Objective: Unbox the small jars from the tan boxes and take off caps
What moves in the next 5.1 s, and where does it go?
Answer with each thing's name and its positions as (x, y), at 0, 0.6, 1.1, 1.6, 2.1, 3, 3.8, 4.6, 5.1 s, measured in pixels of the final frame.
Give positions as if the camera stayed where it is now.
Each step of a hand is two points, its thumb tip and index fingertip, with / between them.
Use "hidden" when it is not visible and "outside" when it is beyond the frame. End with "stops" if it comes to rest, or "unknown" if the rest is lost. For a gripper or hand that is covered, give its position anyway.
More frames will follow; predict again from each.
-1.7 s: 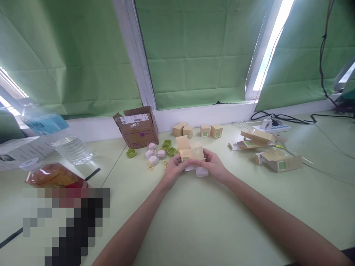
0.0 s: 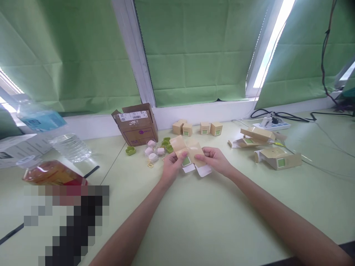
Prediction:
tan cardboard jar box: (191, 156) (193, 153) (268, 129) (288, 135) stops
green jar cap: hidden hidden hidden (180, 151) (181, 150) (186, 158) (188, 156) (188, 156) (190, 154)
small pink jar: hidden hidden hidden hidden hidden (186, 162) (195, 159) (193, 158) (187, 162)
left hand: (188, 154)/(188, 153) (186, 152)/(186, 157) (190, 154)/(190, 162) (185, 159)/(181, 148) (183, 157)/(179, 148) (193, 160)/(188, 156) (185, 152)/(184, 157) (185, 151)/(184, 156) (195, 160)/(190, 150)
right hand: (196, 156)/(194, 157) (199, 151)/(201, 154) (264, 128)/(263, 131) (208, 149)/(208, 155) (197, 158)/(195, 158) (192, 169)/(189, 155) (192, 164)/(191, 152) (190, 163)/(190, 153) (197, 159)/(190, 148)

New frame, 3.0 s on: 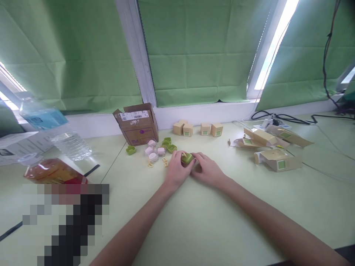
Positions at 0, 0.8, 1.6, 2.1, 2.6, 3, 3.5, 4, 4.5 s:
green jar cap: (187, 158) (189, 157) (188, 156) (190, 154) (188, 157) (187, 158) (189, 158) (187, 156) (182, 152)
small pink jar: (187, 162) (195, 159) (193, 158) (187, 163) (193, 158) (191, 158) (193, 158) (194, 154) (192, 152)
left hand: (194, 160)/(188, 156) (186, 152)/(184, 157) (186, 151)/(184, 156) (196, 160)/(191, 150) (193, 161)/(194, 157) (190, 160)/(193, 156) (191, 159)/(193, 152) (187, 152)/(188, 149) (178, 148)/(179, 146)
right hand: (192, 169)/(190, 156) (192, 164)/(192, 153) (191, 164)/(191, 153) (198, 160)/(190, 148) (195, 161)/(189, 154) (194, 161)/(189, 157) (194, 161)/(190, 160) (194, 159)/(191, 150) (192, 156)/(190, 148)

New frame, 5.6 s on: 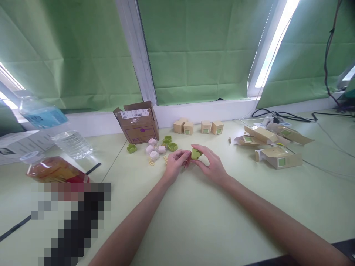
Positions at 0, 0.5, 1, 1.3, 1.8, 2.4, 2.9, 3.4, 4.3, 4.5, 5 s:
green jar cap: (195, 154) (196, 154) (196, 155) (195, 155) (194, 157) (194, 156) (195, 153) (190, 157) (187, 155) (187, 155) hidden
left hand: (191, 153)/(192, 156) (191, 153)/(191, 157) (192, 153)/(192, 156) (191, 152)/(191, 158) (191, 153)/(191, 159) (192, 152)/(191, 162) (195, 155)/(198, 156) (191, 152)/(194, 151) (174, 146)/(172, 142) (192, 157)/(190, 150) (194, 160)/(197, 149)
right hand: (195, 159)/(192, 147) (194, 160)/(193, 148) (194, 160)/(192, 149) (193, 161)/(191, 149) (192, 162)/(191, 149) (192, 162)/(191, 149) (193, 160)/(192, 145) (195, 158)/(191, 157) (192, 159)/(185, 148) (198, 157)/(197, 146) (201, 156)/(194, 147)

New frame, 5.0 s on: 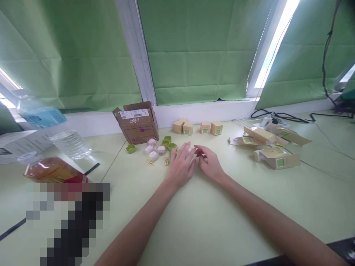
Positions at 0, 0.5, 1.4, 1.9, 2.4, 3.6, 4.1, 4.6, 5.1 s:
tan cardboard jar box: (217, 129) (217, 129) (211, 128) (199, 154) (199, 156) (192, 158) (194, 159) (204, 159) (208, 153)
left hand: (194, 160)/(196, 149) (182, 155)/(182, 151) (195, 162)/(195, 154) (199, 170)/(194, 149) (202, 170)/(197, 167) (195, 165)/(193, 152) (191, 167)/(196, 154) (196, 165)/(199, 164) (187, 164)/(199, 157)
right hand: (200, 156)/(193, 147) (208, 149)/(206, 143) (209, 132)/(215, 126) (199, 166)/(201, 138) (198, 170)/(202, 145) (202, 164)/(191, 157) (204, 165)/(190, 156) (208, 165)/(198, 155) (207, 160)/(204, 148)

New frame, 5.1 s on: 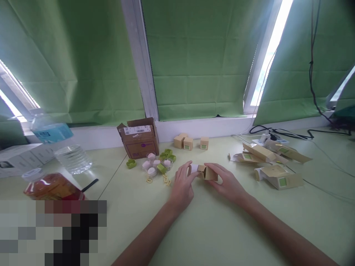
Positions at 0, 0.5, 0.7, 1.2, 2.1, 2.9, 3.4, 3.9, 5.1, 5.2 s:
tan cardboard jar box: (209, 173) (208, 175) (203, 177) (201, 178) (222, 162) (208, 170) (206, 174) (205, 174) (216, 164) (219, 165)
left hand: (188, 181)/(200, 175) (196, 179)/(200, 177) (195, 178)/(197, 183) (195, 177)/(197, 178) (190, 172)/(191, 172) (202, 180)/(196, 170) (201, 184)/(194, 180) (202, 182)/(193, 184) (202, 183)/(201, 176) (207, 185)/(202, 172)
right hand: (209, 179)/(205, 165) (209, 180)/(202, 167) (209, 181)/(199, 170) (207, 183)/(196, 171) (219, 166)/(222, 154) (210, 168)/(210, 160) (207, 176)/(207, 162) (207, 176)/(207, 160) (211, 172)/(212, 161) (213, 174)/(211, 162)

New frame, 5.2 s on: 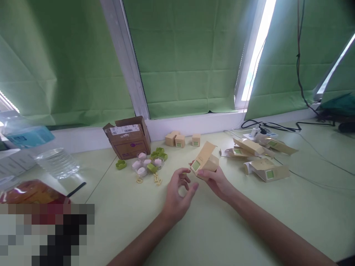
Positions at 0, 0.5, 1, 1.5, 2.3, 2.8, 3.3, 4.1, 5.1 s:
tan cardboard jar box: (205, 163) (203, 170) (201, 179) (200, 181) (200, 180) (204, 176) (202, 179) (196, 182) (193, 175)
left hand: (195, 183)/(190, 171) (194, 184)/(194, 170) (199, 193)/(194, 166) (194, 185)/(196, 174) (189, 189)/(191, 172) (183, 174)/(183, 174) (200, 189)/(196, 173) (195, 189)/(193, 183) (190, 179)/(189, 179)
right hand: (199, 172)/(199, 160) (199, 168)/(213, 147) (199, 185)/(192, 170) (197, 183)/(192, 175) (201, 181)/(191, 177) (201, 186)/(198, 169) (201, 186)/(192, 168) (200, 187)/(189, 179) (197, 179)/(200, 181)

